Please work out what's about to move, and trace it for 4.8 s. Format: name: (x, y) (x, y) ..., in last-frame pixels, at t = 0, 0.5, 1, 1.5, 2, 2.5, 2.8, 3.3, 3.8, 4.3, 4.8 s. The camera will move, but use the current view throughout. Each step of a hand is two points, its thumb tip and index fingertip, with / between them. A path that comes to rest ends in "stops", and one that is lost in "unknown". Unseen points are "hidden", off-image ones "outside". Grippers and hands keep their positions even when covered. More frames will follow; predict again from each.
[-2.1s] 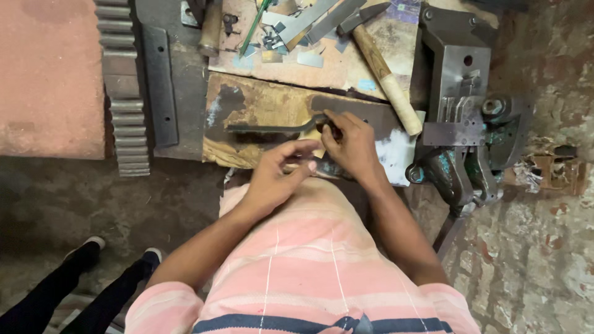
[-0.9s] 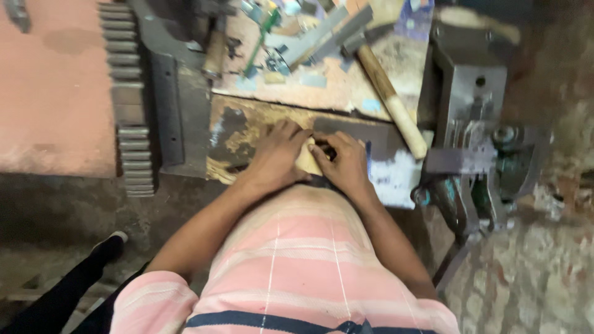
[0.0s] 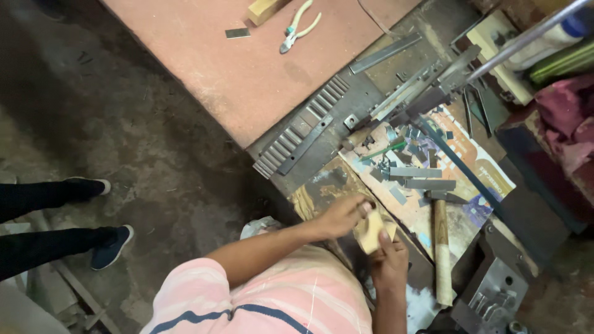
bent dark steel strip: hidden (320, 112) (432, 61) (431, 46) (427, 41) (432, 39) (426, 29) (424, 37) (383, 188) (355, 193) (363, 206)
yellow shaped template: (374, 232) (372, 235) (372, 235) (372, 235) (372, 235) (372, 235) (372, 235) (372, 235) (372, 235) (372, 235) (379, 244)
wooden-handled hammer: (442, 243) (446, 241) (468, 238) (540, 142) (557, 121) (554, 90) (534, 102) (503, 155) (438, 265) (443, 270) (443, 270)
left hand: (372, 206)/(373, 203) (328, 120)/(334, 98) (455, 75)/(464, 61) (434, 74)/(436, 68) (438, 70)/(438, 65) (434, 73)/(432, 67) (436, 71)/(433, 66) (441, 58)/(460, 54) (370, 192)/(382, 182) (361, 202)/(373, 198) (354, 211)/(365, 206)
right hand: (383, 231)/(377, 224) (427, 224)/(445, 218) (463, 217)/(464, 223) (501, 122)/(530, 108) (517, 109)/(535, 93) (528, 87)/(545, 70) (521, 89)/(535, 73) (483, 148)/(487, 139) (436, 258)/(444, 256) (362, 243)/(406, 231) (359, 258)/(396, 237)

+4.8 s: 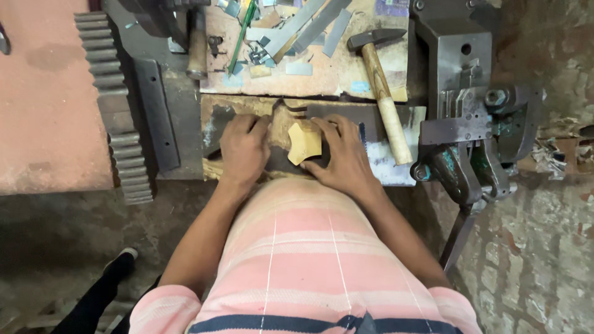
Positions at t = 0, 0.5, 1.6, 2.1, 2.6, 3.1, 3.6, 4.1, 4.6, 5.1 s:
bent dark steel strip: (267, 119) hidden (301, 121) (372, 129) (436, 91) (437, 91) (432, 86) (428, 82) (438, 74) (311, 124)
yellow shaped template: (303, 142) (308, 151) (335, 146) stops
steel lever handle of bending machine: (457, 239) (457, 239) (457, 239) (457, 239) (419, 257) (430, 293) (402, 269) (395, 257) (476, 247) (476, 247)
left hand: (264, 130)/(268, 117) (303, 172)/(302, 122) (309, 114)/(309, 98) (383, 105)/(390, 93) (454, 79)/(470, 71) (442, 84)/(451, 81) (438, 80)/(445, 76) (436, 78)/(443, 75) (411, 83)/(439, 67) (313, 132)/(313, 108)
right hand: (302, 166)/(313, 119) (305, 164)/(314, 127) (320, 151)/(324, 133) (352, 158)/(347, 162) (409, 272)/(421, 280) (439, 330)/outside (400, 299)/(413, 306) (399, 293)/(410, 303) (479, 287)/(502, 260) (429, 274)/(421, 254)

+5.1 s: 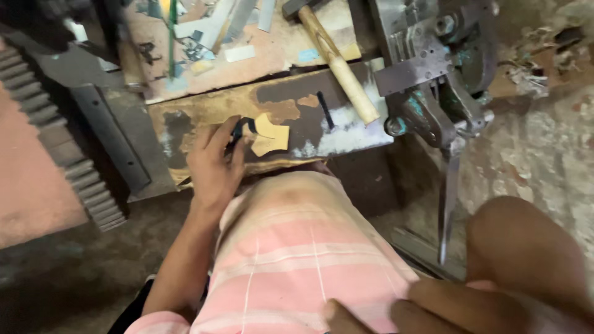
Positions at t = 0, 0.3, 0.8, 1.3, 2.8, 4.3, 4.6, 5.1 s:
bent dark steel strip: (237, 132) (234, 136) hidden hidden (273, 122) (403, 39) (401, 37) (415, 22)
yellow shaped template: (269, 135) (269, 135) (262, 144) (264, 143) (242, 19) stops
steel lever handle of bending machine: (448, 209) (448, 209) (448, 209) (448, 209) (448, 209) (432, 254) (426, 242) (423, 226)
left hand: (242, 138)/(231, 116) (245, 130)/(243, 111) (264, 163)/(256, 116) (263, 163)/(262, 120) (257, 135)/(258, 125) (376, 35)/(385, 29) (377, 38)/(382, 29) (386, 22)/(396, 9)
right hand: (361, 262)/(345, 245) (290, 166)/(268, 138) (278, 160)/(270, 125) (271, 160)/(272, 132) (328, 136)/(333, 148) (436, 265)/(456, 274) (437, 259)/(446, 269) (429, 252)/(440, 257)

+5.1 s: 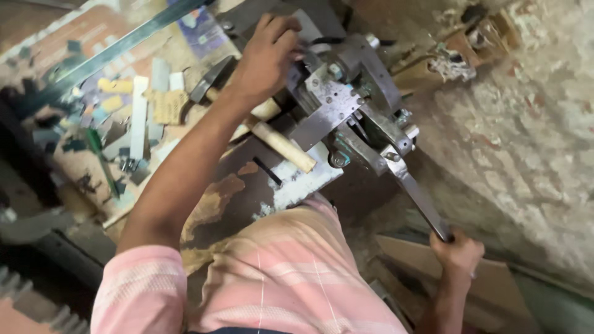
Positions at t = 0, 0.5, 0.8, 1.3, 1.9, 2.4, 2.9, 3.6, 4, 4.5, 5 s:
bent dark steel strip: (325, 41) (201, 160) (173, 221) (166, 247) (191, 169) (184, 181) (178, 192) (220, 181) (217, 191) (200, 195) (208, 186)
yellow shaped template: (167, 106) (167, 106) (167, 106) (180, 160) (212, 199) (211, 196) (220, 194) (235, 187) (230, 195) (227, 192) (224, 192)
steel lever handle of bending machine: (425, 206) (410, 187) (401, 196) (383, 214) (351, 246) stops
left hand: (299, 50)/(301, 37) (186, 183)/(179, 188) (156, 228)/(148, 229) (130, 244)/(119, 226) (192, 176)/(183, 160) (182, 185)/(177, 166) (192, 174)/(182, 155) (232, 200)/(227, 171) (221, 211)/(208, 191) (226, 203)/(215, 188) (250, 199)/(241, 180)
right hand: (438, 230)/(450, 232) (421, 181)/(448, 168) (212, 131)/(200, 97) (190, 177)/(171, 132) (224, 184)/(210, 162) (210, 181)/(207, 167) (249, 196)/(223, 167) (248, 199)/(232, 164) (247, 203)/(232, 166) (246, 201)/(232, 161) (233, 165)/(231, 157)

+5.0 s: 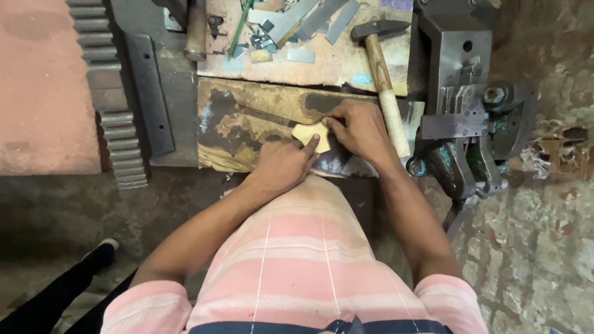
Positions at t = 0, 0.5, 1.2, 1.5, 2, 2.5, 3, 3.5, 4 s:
bent dark steel strip: (288, 122) (310, 143) (414, 102) (423, 100) (419, 107) (368, 93) (284, 112) (286, 117) (280, 112)
yellow shaped template: (312, 136) (328, 152) (328, 152) (328, 152) (328, 152) (328, 152) (304, 130) stops
steel lever handle of bending machine: (450, 225) (411, 251) (390, 264) (407, 297) (395, 284) (431, 238) stops
left hand: (315, 159)/(317, 139) (319, 119)/(323, 148) (422, 105)/(426, 95) (424, 104)/(434, 95) (424, 107)/(437, 97) (345, 104)/(369, 88) (286, 141)/(303, 113) (287, 140)/(300, 120) (292, 146)/(302, 133)
right hand: (324, 122)/(327, 115) (368, 132)/(372, 132) (379, 289)/(387, 300) outside (398, 311)/(402, 327) (407, 215)/(431, 209) (293, 154)/(330, 100) (292, 156)/(316, 111) (319, 114)/(321, 107)

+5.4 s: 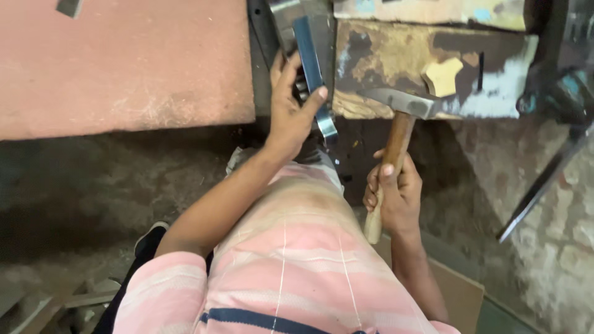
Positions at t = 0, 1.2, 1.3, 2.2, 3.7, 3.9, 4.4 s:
bent dark steel strip: (314, 79) (319, 87) (316, 87) (322, 79) (342, 66) (356, 67) (359, 83)
wooden-handled hammer: (392, 162) (365, 183) (361, 181) (366, 177) (454, 112) (455, 119) (455, 119)
toothed steel rack: (290, 23) (293, 46) (289, 46) (299, 42) (160, 39) stops
left hand: (323, 88)/(301, 45) (325, 101)/(307, 61) (325, 101)/(308, 60) (330, 100)/(317, 60) (367, 79)/(359, 68) (361, 72)/(355, 68) (355, 112)/(373, 87)
right hand: (386, 161)/(378, 155) (353, 190)/(353, 190) (351, 188)/(352, 193) (357, 187)/(360, 193) (439, 115)/(452, 103) (368, 129)/(420, 82) (363, 123)/(392, 79)

